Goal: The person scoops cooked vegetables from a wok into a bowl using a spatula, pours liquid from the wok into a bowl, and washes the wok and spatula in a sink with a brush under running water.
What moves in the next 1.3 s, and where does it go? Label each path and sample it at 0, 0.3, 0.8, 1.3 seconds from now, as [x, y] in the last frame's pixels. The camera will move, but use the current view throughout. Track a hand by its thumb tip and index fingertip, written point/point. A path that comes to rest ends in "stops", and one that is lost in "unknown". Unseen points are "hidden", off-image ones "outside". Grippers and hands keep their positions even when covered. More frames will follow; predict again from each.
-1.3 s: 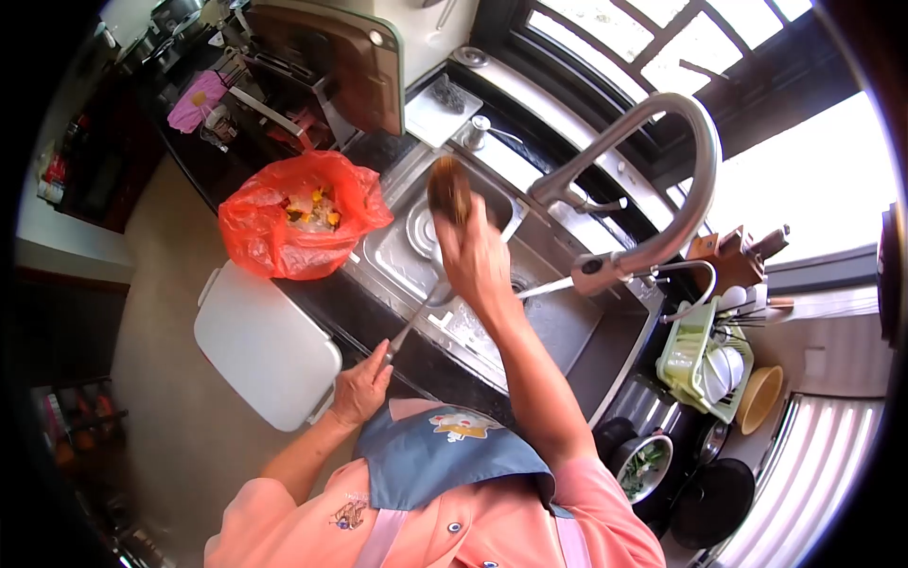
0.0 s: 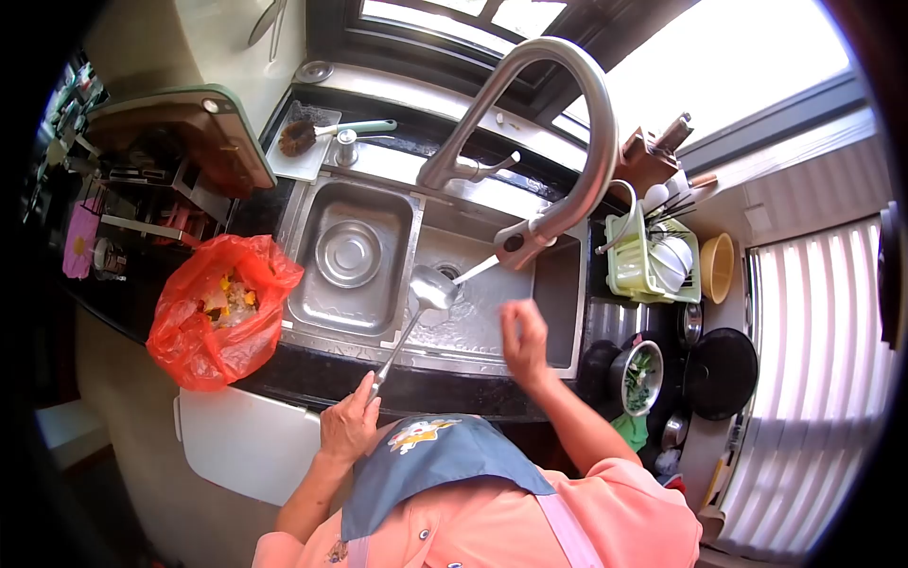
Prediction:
metal spatula: [409, 327] [402, 336] [447, 380] [577, 452]
left hand: [377, 402]/[370, 373] [381, 415]/[371, 387] [423, 439]/[416, 421] [556, 488]/[553, 487]
right hand: [501, 312]/[500, 303] [488, 196]/[498, 171] [567, 323]/[576, 302] [565, 499]/[563, 485]

